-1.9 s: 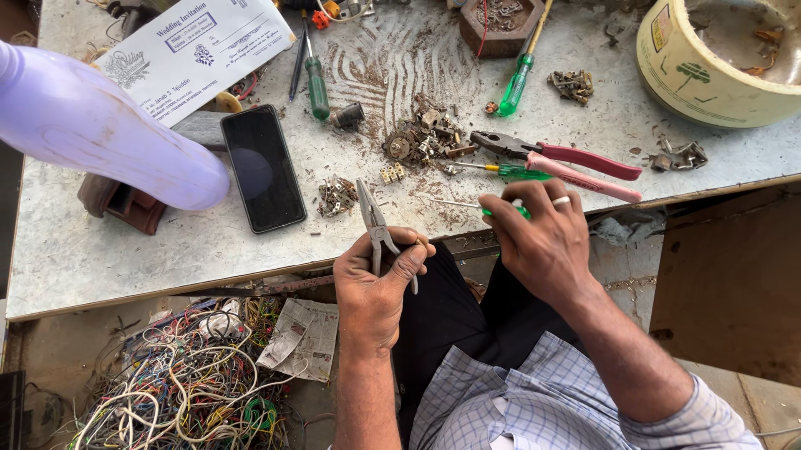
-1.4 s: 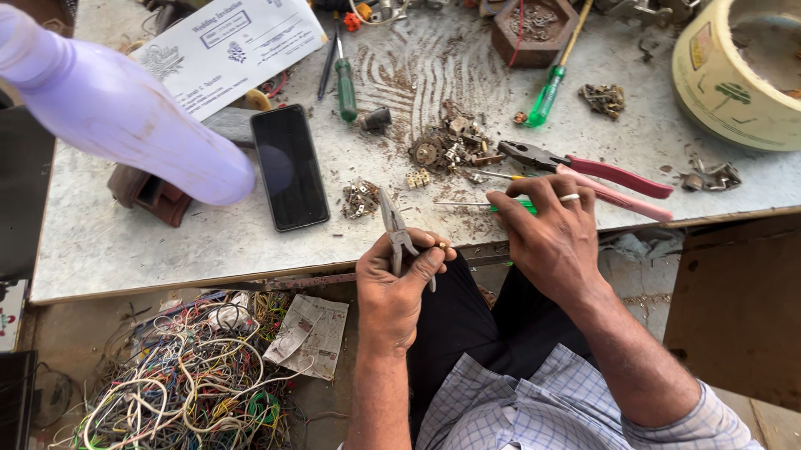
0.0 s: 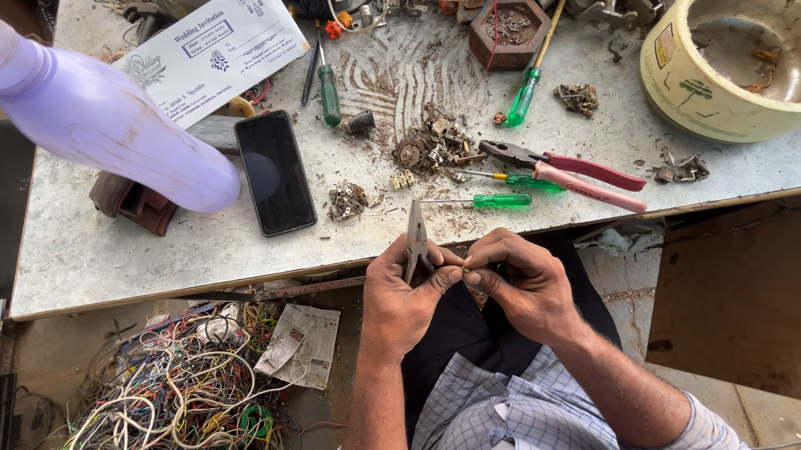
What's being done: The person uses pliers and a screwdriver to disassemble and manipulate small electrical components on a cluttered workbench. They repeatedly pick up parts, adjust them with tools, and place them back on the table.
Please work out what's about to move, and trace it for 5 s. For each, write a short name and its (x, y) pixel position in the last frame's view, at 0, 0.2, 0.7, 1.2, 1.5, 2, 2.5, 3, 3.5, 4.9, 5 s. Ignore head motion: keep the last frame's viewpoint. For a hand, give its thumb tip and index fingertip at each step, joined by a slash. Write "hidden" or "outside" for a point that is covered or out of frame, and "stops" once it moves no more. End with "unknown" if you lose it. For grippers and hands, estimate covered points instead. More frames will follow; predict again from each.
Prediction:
grey needle-nose pliers: (417, 243) (402, 237) (251, 269) (382, 235) (412, 234) (404, 251) (396, 232) (417, 238) (460, 252) stops
small brass terminal piece: (464, 269) (458, 251) hidden hidden hidden hidden hidden hidden hidden hidden hidden
small metal terminal with screw: hidden hidden hidden hidden hidden hidden hidden (464, 210) (495, 229) (477, 233) (477, 233)
left hand: (460, 270)/(445, 263) (442, 258)/(430, 262) (314, 268)/(286, 245) (399, 250)/(405, 229) (418, 251)/(430, 244) (409, 258)/(431, 261) (419, 257)/(419, 256) (422, 258)/(443, 262) (460, 271)/(474, 281) (470, 269)/(475, 281) (471, 269)/(473, 282)
right hand: (471, 280)/(468, 269) (464, 262)/(465, 253) (364, 205)/(357, 190) (489, 181)/(489, 174) (499, 187)/(485, 178) (485, 153)/(477, 149) (434, 177)/(440, 165) (465, 225)/(473, 210) (485, 244)/(495, 220) (488, 237)/(488, 228) (487, 238)/(488, 229)

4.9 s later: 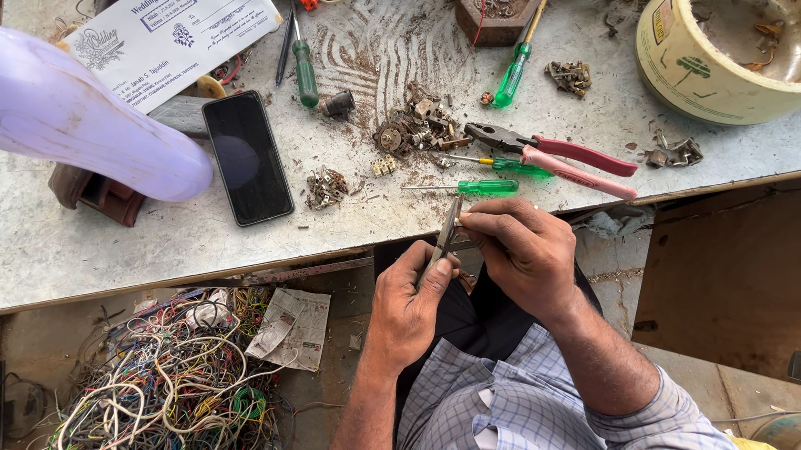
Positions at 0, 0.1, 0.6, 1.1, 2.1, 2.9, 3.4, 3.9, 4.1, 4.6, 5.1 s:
grey needle-nose pliers: (443, 241) (444, 240) (449, 242) (442, 253) (399, 250) (396, 255) (395, 267) (391, 286) (387, 286) (387, 281) (388, 276)
small green screwdriver with bare steel shaft: (462, 188) (462, 188) (462, 188) (462, 188) (462, 188) (493, 268) (486, 291) (483, 312) (477, 315) (472, 305) (477, 293)
small metal terminal with screw: (457, 222) (457, 223) (462, 228) (452, 241) (400, 241) (399, 248) (399, 262) (397, 284) (394, 285) (394, 280) (397, 275)
left hand: (449, 260)/(455, 272) (449, 260)/(454, 273) (451, 260)/(449, 269) (462, 268)/(469, 274) (448, 272)/(428, 288) (445, 273)/(428, 285) (443, 274)/(421, 293) (427, 268)/(407, 285) (423, 266)/(405, 282) (422, 265)/(403, 280) (422, 264)/(399, 280)
right hand: (468, 227)/(467, 218) (467, 228)/(468, 218) (470, 232)/(473, 227) (459, 248)/(462, 238) (495, 200)/(492, 181) (504, 274)/(500, 260) (491, 298)/(488, 289) (486, 323)/(484, 310) (475, 333)/(475, 311) (475, 334)/(450, 301) (474, 313)/(445, 287)

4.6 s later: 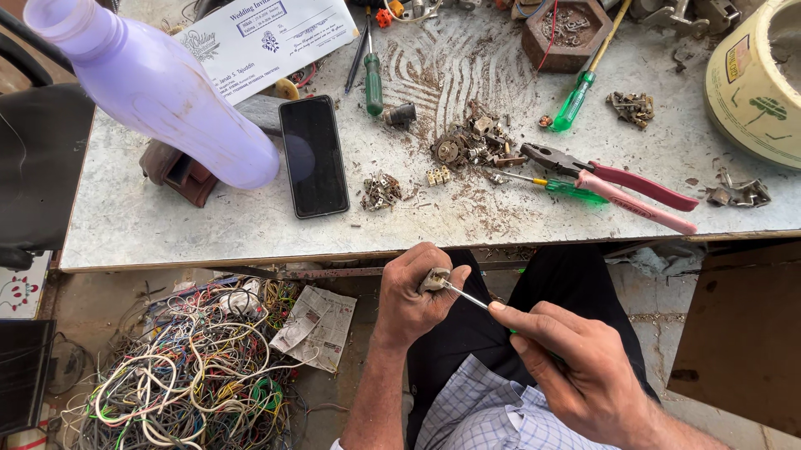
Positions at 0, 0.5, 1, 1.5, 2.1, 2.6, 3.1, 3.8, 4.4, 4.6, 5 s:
grey needle-nose pliers: (433, 281) (433, 278) (436, 276) (433, 271) (425, 253) (424, 237) (421, 238) (436, 236) (443, 232) (440, 232) (447, 231)
small green screwdriver with bare steel shaft: (507, 319) (511, 306) (499, 295) (515, 294) (500, 270) (497, 230) (490, 227) (510, 229) (518, 222) (516, 220) (520, 213)
small metal terminal with screw: (439, 281) (442, 278) (445, 272) (440, 268) (436, 247) (433, 223) (428, 220) hidden hidden hidden hidden
left hand: (468, 270)/(448, 282) (468, 269)/(443, 282) (463, 265)/(442, 277) (463, 266)/(435, 283) (454, 257)/(431, 276) (456, 260)/(435, 267) (445, 261)/(434, 269) (432, 247)/(439, 255) (441, 244)/(451, 246) (440, 250)/(448, 253) (447, 247)/(457, 249)
right hand: (518, 342)/(496, 307) (519, 321)/(490, 293) (517, 319)/(493, 291) (508, 304)/(505, 272) (501, 289)/(504, 260) (503, 244)/(505, 228) (493, 238)/(505, 223) (516, 233)/(518, 223) (517, 231)/(522, 212) (519, 231)/(518, 213) (527, 218)/(523, 207)

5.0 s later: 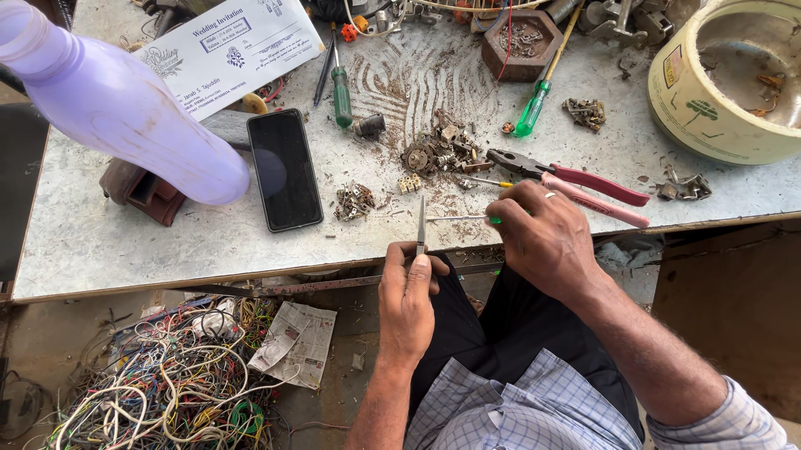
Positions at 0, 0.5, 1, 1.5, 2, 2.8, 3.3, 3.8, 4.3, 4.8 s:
grey needle-nose pliers: (421, 239) (416, 235) (409, 233) (406, 236) (409, 235) (410, 234) (409, 234) (406, 234) (399, 237) (393, 230)
small green screwdriver with bare steel shaft: (488, 217) (490, 215) (488, 208) (489, 208) (506, 201) (509, 209) stops
left hand: (421, 254)/(431, 255) (417, 252)/(426, 249) (409, 251)/(421, 247) (408, 250)/(419, 247) (412, 249)/(422, 247) (413, 251)/(422, 248) (412, 250)/(423, 248) (407, 252)/(417, 247) (396, 255)/(410, 239) (407, 248)/(403, 229)
right hand: (495, 222)/(491, 211) (503, 220)/(486, 216) (494, 213)/(481, 202) (510, 211)/(491, 200) (505, 208)/(499, 197) (453, 213)/(447, 198) (451, 204)/(438, 191) (474, 212)/(473, 203) (636, 144)/(635, 136) (628, 93)/(629, 88)

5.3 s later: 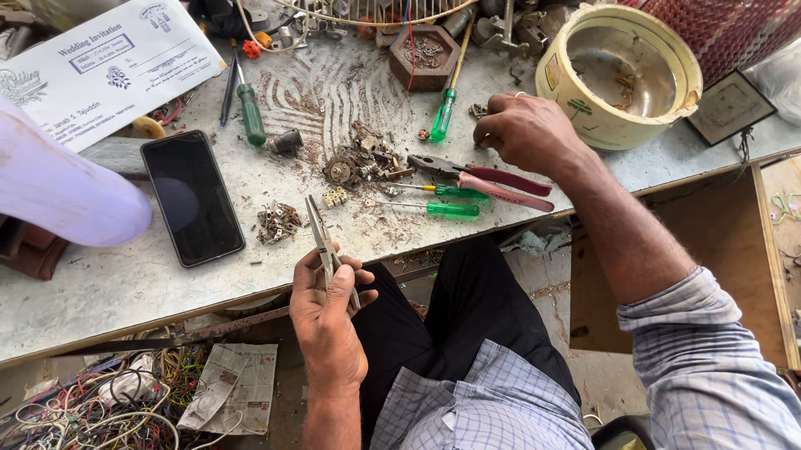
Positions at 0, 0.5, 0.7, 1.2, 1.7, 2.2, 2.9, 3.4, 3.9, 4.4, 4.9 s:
grey needle-nose pliers: (328, 252) (328, 254) (326, 253) (324, 253) (278, 259) (270, 266) (318, 262) (329, 258) (338, 251) (322, 254) (287, 258)
small dark brass contact part: hidden hidden hidden hidden hidden hidden (324, 209) (337, 213) (350, 202) (358, 209) (349, 265)
left hand: (343, 269)/(336, 249) (343, 270)/(336, 249) (342, 269)/(334, 249) (336, 275)/(335, 249) (293, 290)/(297, 282) (279, 293)/(286, 288) (313, 297)/(329, 272) (321, 298)/(341, 271) (330, 301)/(340, 289) (326, 301)/(326, 294) (330, 280)/(313, 289)
right hand: (485, 138)/(479, 136) (484, 130)/(484, 127) (503, 110)/(498, 109) (433, 201)/(424, 193) (373, 224)/(383, 217) (323, 205)/(318, 197) (338, 206)/(309, 209) (341, 224)/(336, 207) (360, 203)/(362, 180) (372, 208)/(366, 198) (367, 260)/(360, 251)

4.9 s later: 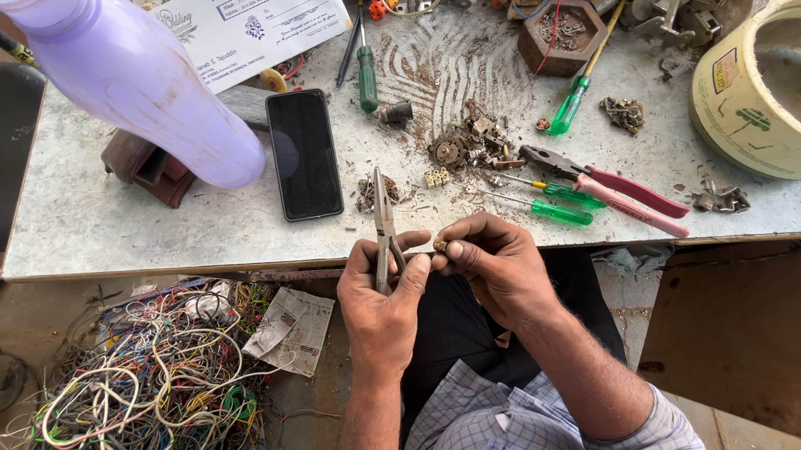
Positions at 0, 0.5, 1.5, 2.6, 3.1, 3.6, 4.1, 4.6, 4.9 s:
grey needle-nose pliers: (386, 229) (387, 235) (375, 228) (342, 235) (303, 234) (347, 234) (382, 234) (387, 223) (388, 228)
small dark brass contact part: (441, 246) (435, 252) (419, 250) hidden hidden hidden hidden hidden hidden
left hand: (424, 259)/(406, 265) (423, 254)/(406, 267) (407, 244)/(392, 264) (380, 249)/(365, 268) (327, 247)/(338, 253) (384, 248)/(375, 263) (406, 248)/(407, 255) (391, 241)/(404, 250) (392, 246)/(412, 255)
right hand: (460, 245)/(454, 235) (447, 257)/(438, 242) (424, 251)/(421, 240) outside outside outside (655, 103)/(645, 98) (605, 149)/(611, 137) (525, 174)/(495, 171)

